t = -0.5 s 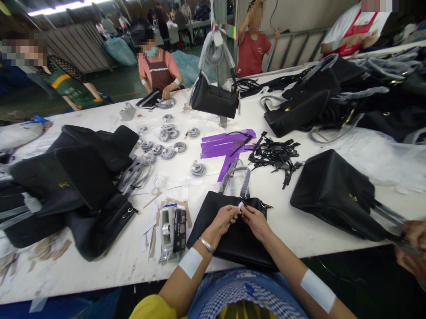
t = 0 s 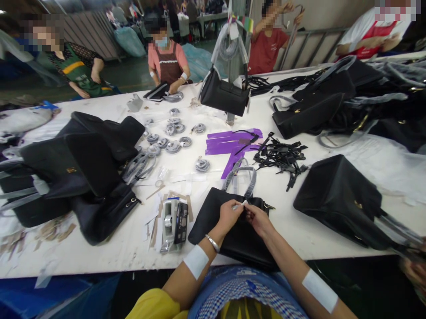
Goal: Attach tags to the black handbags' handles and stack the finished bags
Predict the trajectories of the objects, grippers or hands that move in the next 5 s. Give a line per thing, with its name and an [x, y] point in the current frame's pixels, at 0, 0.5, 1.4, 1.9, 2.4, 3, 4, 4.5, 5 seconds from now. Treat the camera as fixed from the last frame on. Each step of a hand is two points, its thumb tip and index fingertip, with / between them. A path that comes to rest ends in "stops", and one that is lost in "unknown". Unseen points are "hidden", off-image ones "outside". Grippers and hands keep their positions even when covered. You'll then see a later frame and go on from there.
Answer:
black handbag with wrapped handles: [232, 230] [228, 226] [222, 221] [218, 220] [225, 232] [230, 230] stops
right hand: [246, 204]/[247, 207] [179, 230]/[180, 229] [158, 266]/[156, 269] [165, 278]/[162, 277] [218, 209]/[221, 216] [243, 200]/[248, 208] [245, 210]/[246, 214] [243, 208]/[245, 212] [244, 199]/[245, 204]

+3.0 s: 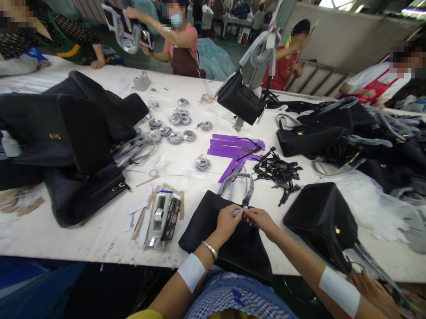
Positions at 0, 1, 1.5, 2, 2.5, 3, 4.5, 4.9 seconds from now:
translucent white wrapping strip: [238, 212] [242, 215] [241, 214] [239, 215] [243, 214] [242, 220] stops
left hand: [242, 211]/[244, 213] [242, 217]/[242, 220] [243, 217]/[240, 222] [242, 217]/[242, 220] [244, 216]/[243, 220] [247, 216]/[246, 220] [246, 222]/[247, 219] [245, 222]/[246, 222]
right hand: [244, 208]/[246, 217] [243, 218]/[242, 222] [241, 216]/[241, 220] [243, 207]/[243, 212] [247, 216]/[242, 211] [251, 210]/[245, 210] [256, 215]/[247, 214] [257, 221]/[250, 218]

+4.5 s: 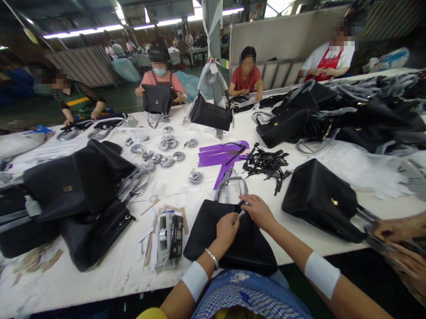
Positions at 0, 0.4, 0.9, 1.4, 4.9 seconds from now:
black handbag with wrapped handles: [228, 237] [227, 237] [226, 235] [227, 235] [87, 153]
black handbag with wrapped handles: [282, 128] [282, 128] [282, 128] [282, 128] [290, 134]
left hand: [239, 218]/[241, 215] [239, 218]/[240, 218] [238, 216]/[240, 220] [239, 216]/[242, 221] [235, 183]/[236, 185]
right hand: [247, 209]/[239, 210] [249, 213]/[242, 213] [246, 226]/[237, 215] [243, 209]/[240, 214] [315, 136]/[312, 135]

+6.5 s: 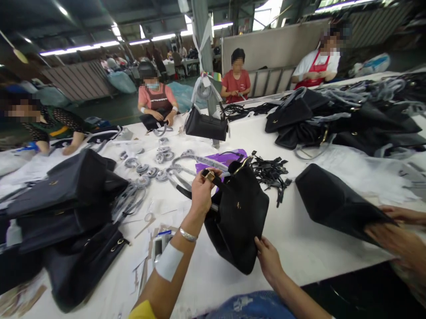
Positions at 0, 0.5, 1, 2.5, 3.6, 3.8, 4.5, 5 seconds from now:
black handbag with wrapped handles: [238, 215] [243, 222] [261, 255] [274, 236] [281, 252] [291, 263] [293, 269] [290, 264]
left hand: [215, 173]/[215, 172] [229, 175]/[227, 172] [263, 192]/[256, 187] [196, 265]/[196, 255] [236, 299]/[231, 287] outside outside outside
right hand: [255, 236]/[254, 232] [254, 247]/[253, 244] [267, 281]/[271, 283] [289, 281]/[277, 277] [279, 301]/[264, 285] [282, 302]/[269, 288] [285, 286]/[270, 272] [287, 287]/[272, 271]

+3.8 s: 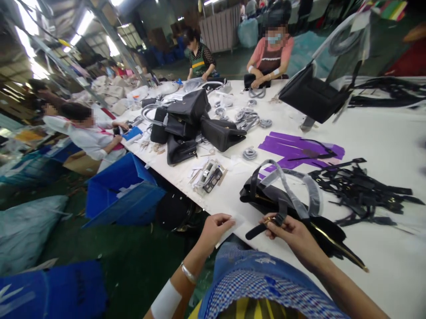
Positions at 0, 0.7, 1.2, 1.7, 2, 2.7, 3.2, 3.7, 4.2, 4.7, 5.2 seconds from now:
black handbag with wrapped handles: [296, 219] [294, 221] [295, 219] [294, 221] [290, 227] [287, 229] [284, 221] [274, 222] [262, 225] [262, 227] [267, 227]
translucent white wrapping strip: [228, 229] [235, 243] [243, 239] [244, 244] [250, 246] [245, 262] [239, 267] [225, 266] [220, 266] [219, 265] [228, 256]
left hand: [235, 222]/[234, 222] [240, 236]/[239, 239] [244, 238]/[243, 237] [249, 241]/[249, 237] [255, 244]/[254, 242] [256, 253]/[256, 248] [249, 253]/[249, 251] [232, 255]/[236, 251] [226, 257]/[232, 253] [228, 253]/[231, 250] [235, 246]/[236, 247]
right hand: [268, 223]/[265, 218] [278, 219]/[274, 212] [280, 220]/[275, 213] [272, 228]/[267, 221] [273, 232]/[260, 222] [259, 242]/[254, 239] [258, 237]/[255, 242] [242, 239]/[242, 246] [235, 244]/[234, 245] [239, 239]/[234, 245] [237, 242]/[234, 246]

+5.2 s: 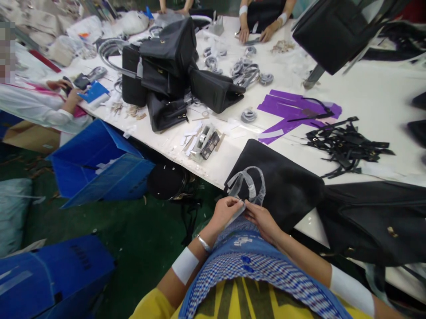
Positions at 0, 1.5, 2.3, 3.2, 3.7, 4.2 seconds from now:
black handbag with wrapped handles: [276, 184] [296, 174] [338, 147] [325, 146] [283, 147] [266, 158]
translucent white wrapping strip: [236, 214] [257, 187] hidden hidden [315, 112] [315, 112]
left hand: [243, 204]/[243, 205] [237, 209]/[233, 230] outside [344, 39]/[331, 67] [285, 142]/[278, 153] [267, 158]/[260, 165]
right hand: [245, 201]/[241, 205] [268, 179]/[262, 191] [302, 176]/[302, 160] [324, 142]/[317, 150] [332, 167]/[317, 166] [328, 158]/[318, 165]

